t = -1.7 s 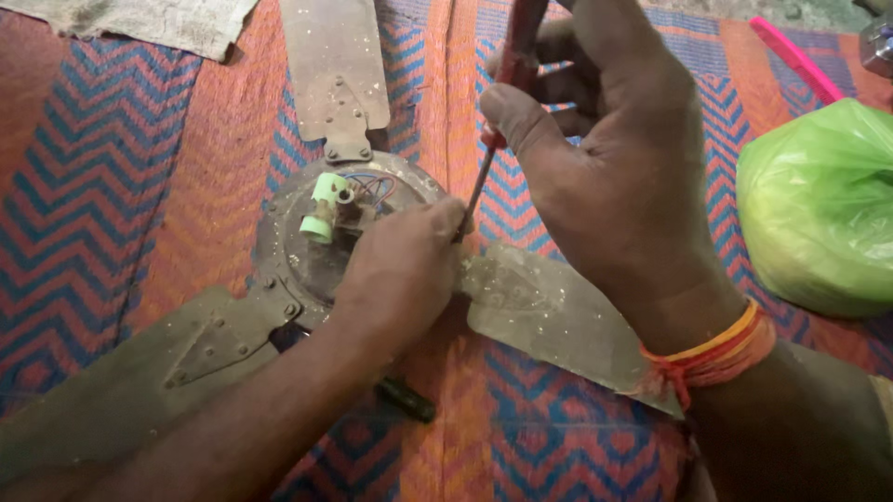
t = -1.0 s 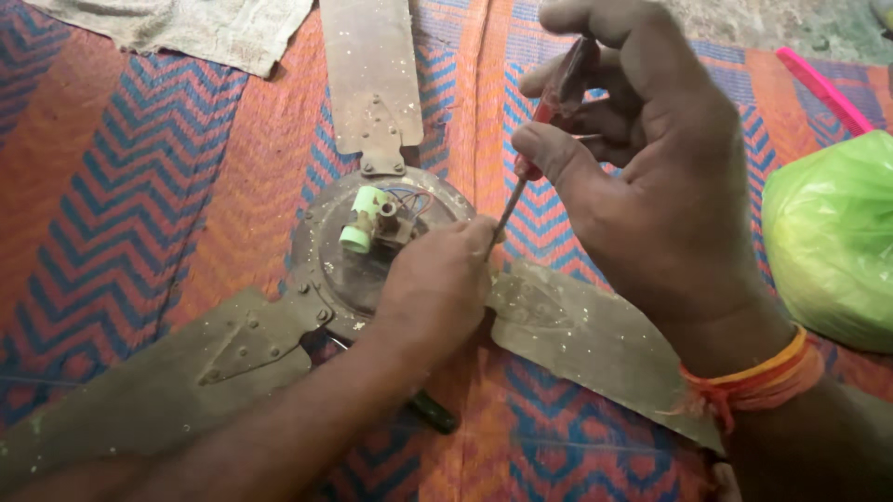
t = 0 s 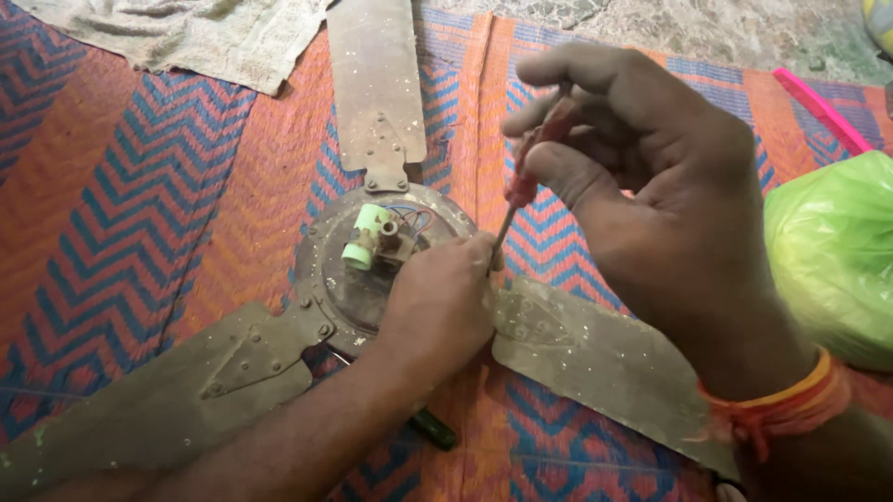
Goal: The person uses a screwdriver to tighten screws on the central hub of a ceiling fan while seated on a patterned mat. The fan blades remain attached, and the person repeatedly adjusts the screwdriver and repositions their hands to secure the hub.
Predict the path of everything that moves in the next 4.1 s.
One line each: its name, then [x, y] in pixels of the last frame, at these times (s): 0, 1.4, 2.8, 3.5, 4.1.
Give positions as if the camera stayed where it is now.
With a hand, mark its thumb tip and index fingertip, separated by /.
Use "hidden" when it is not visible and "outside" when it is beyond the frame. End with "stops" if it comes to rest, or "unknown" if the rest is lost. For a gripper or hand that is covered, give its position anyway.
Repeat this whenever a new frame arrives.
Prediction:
right hand: [530, 158]/[533, 78] [502, 184]/[529, 112] [528, 172]/[518, 110] [504, 175]/[520, 122] [518, 191]/[517, 112]

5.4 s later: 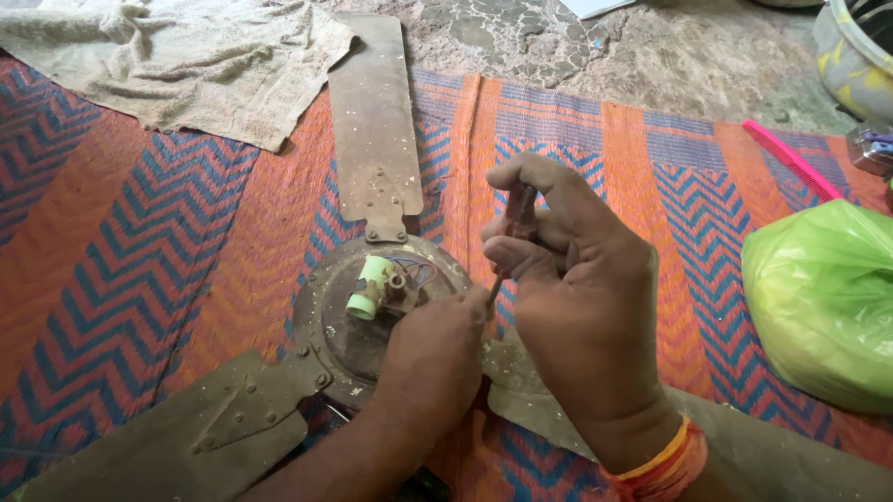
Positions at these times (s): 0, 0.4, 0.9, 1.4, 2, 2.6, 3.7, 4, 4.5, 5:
red-handled screwdriver: [512, 241] [509, 259] [507, 261] [504, 273] [523, 280] [506, 265] [497, 262] [496, 257] [494, 258] [497, 252]
left hand: [471, 334]/[479, 318] [473, 324]/[484, 315] [477, 314]/[484, 318] [480, 312]/[486, 315] [484, 328]/[494, 323] [482, 319]/[477, 328] [478, 321]/[480, 312] [488, 330]/[478, 314] [484, 332]/[477, 315] [480, 330]/[478, 315]
right hand: [498, 242]/[502, 182] [505, 228]/[489, 191] [502, 230]/[480, 216] [507, 241]/[472, 229] [476, 240]/[512, 281] [463, 293]/[474, 222] [477, 243]/[475, 185] [482, 242]/[477, 182] [505, 252]/[480, 179] [484, 239]/[468, 176]

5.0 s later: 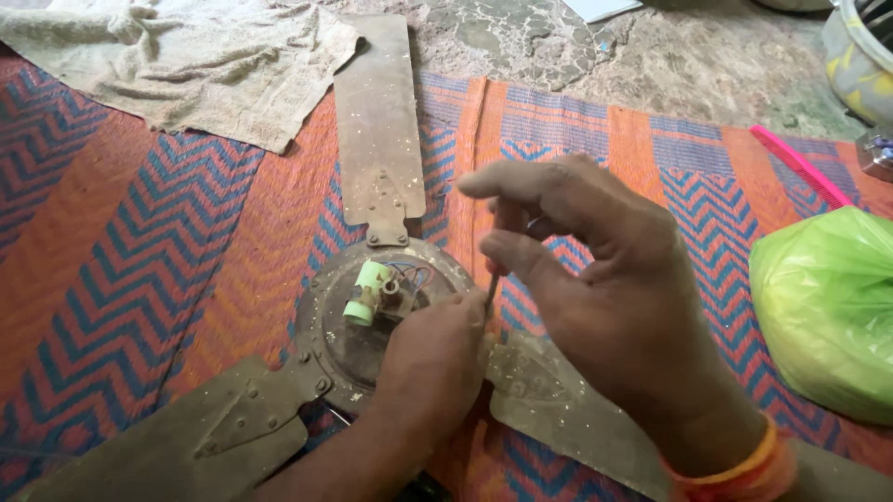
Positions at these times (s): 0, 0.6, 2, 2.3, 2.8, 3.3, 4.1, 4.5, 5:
red-handled screwdriver: [501, 255] [502, 257] [517, 319] [508, 313] [513, 306] [513, 293] [521, 295] [526, 298] [517, 304]
left hand: [484, 333]/[481, 318] [487, 332]/[481, 321] [469, 351]/[471, 347] [489, 373]/[470, 363] [487, 379]/[480, 353] [487, 375]/[485, 356] [479, 370]/[470, 358] [484, 360]/[481, 352] [489, 376]/[477, 372]
right hand: [488, 242]/[472, 178] [500, 250]/[484, 169] [510, 326]/[496, 217] [490, 334]/[470, 226] [503, 324]/[478, 229] [499, 309]/[490, 196] [495, 318]/[480, 224] [484, 317]/[489, 242] [514, 319]/[472, 226]

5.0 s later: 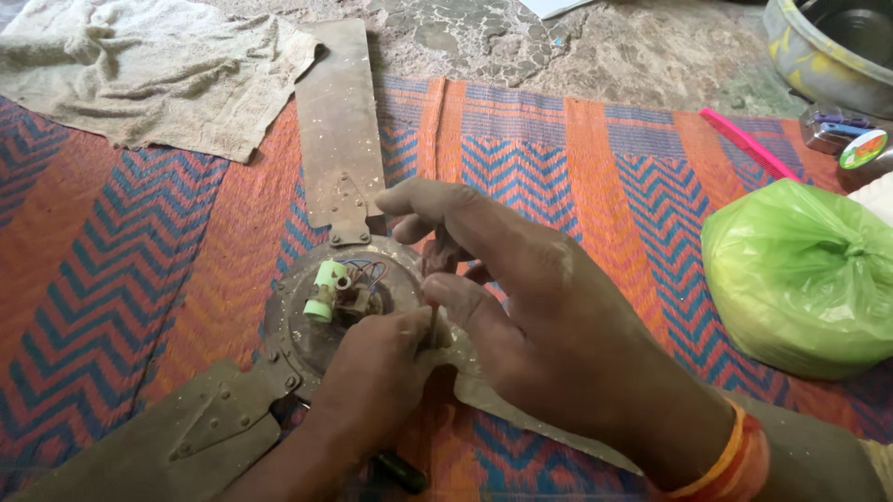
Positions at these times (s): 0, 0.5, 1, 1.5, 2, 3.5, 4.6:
red-handled screwdriver: [440, 269] [445, 268] [449, 267] [451, 269] [455, 261] [450, 277] [443, 290]
right hand: [441, 284]/[391, 201] [409, 292]/[404, 223] [410, 288]/[415, 212] [402, 289]/[426, 224] [409, 281]/[446, 235] [426, 288]/[406, 248] [440, 279]/[418, 251]

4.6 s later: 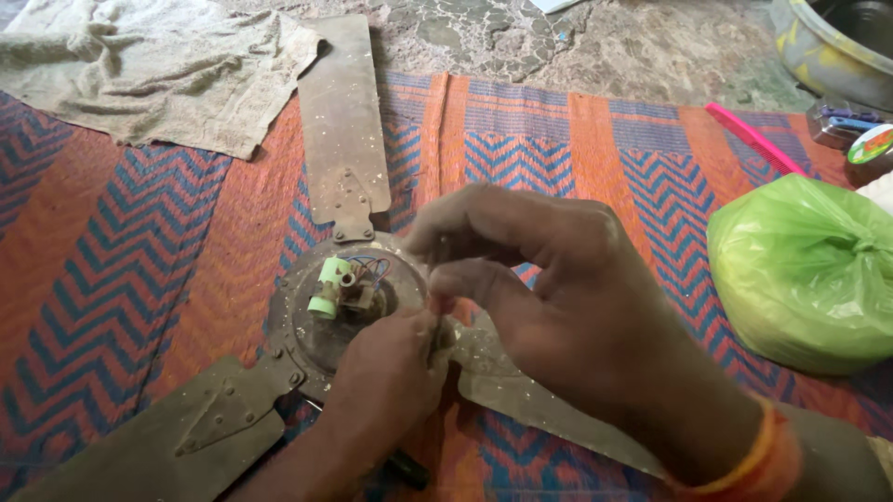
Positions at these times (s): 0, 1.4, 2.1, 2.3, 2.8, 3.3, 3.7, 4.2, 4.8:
red-handled screwdriver: [442, 290] [446, 287] [448, 290] [454, 275] [452, 275] [456, 276] [462, 275] [437, 278] [471, 275]
left hand: [443, 352]/[436, 342] [439, 350]/[442, 334] [442, 352]/[443, 337] [440, 350]/[436, 342] [440, 351]/[438, 339] [442, 352]/[442, 331] [442, 352]/[442, 333] [441, 352]/[430, 353] [440, 347]/[452, 311]
right hand: [439, 279]/[417, 250] [449, 296]/[419, 236] [422, 280]/[442, 239] [415, 301]/[445, 227] [424, 298]/[404, 245] [442, 292]/[419, 233] [419, 285]/[453, 249] [398, 305]/[425, 271] [428, 259]/[447, 243]

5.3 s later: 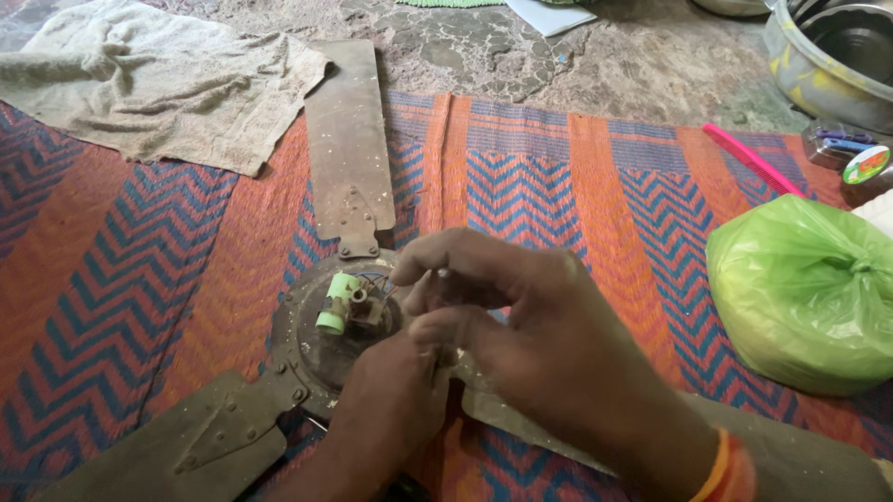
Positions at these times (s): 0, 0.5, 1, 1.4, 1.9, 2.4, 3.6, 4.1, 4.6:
red-handled screwdriver: [441, 304] [444, 305] [442, 297] [451, 298] [457, 294] [448, 295] [423, 306] [424, 313] [442, 348]
left hand: [444, 367]/[445, 354] [444, 370]/[440, 367] [447, 366]/[441, 367] [447, 365]/[440, 362] [441, 366]/[440, 354] [444, 367]/[434, 363] [441, 366]/[426, 375] [444, 359]/[446, 351] [447, 350]/[448, 358]
right hand: [424, 331]/[404, 289] [431, 333]/[392, 285] [429, 309]/[419, 273] [433, 303]/[431, 268] [417, 300]/[420, 252] [422, 303]/[425, 284] [407, 328]/[394, 289] [390, 307]/[394, 332] [354, 338]/[431, 384]

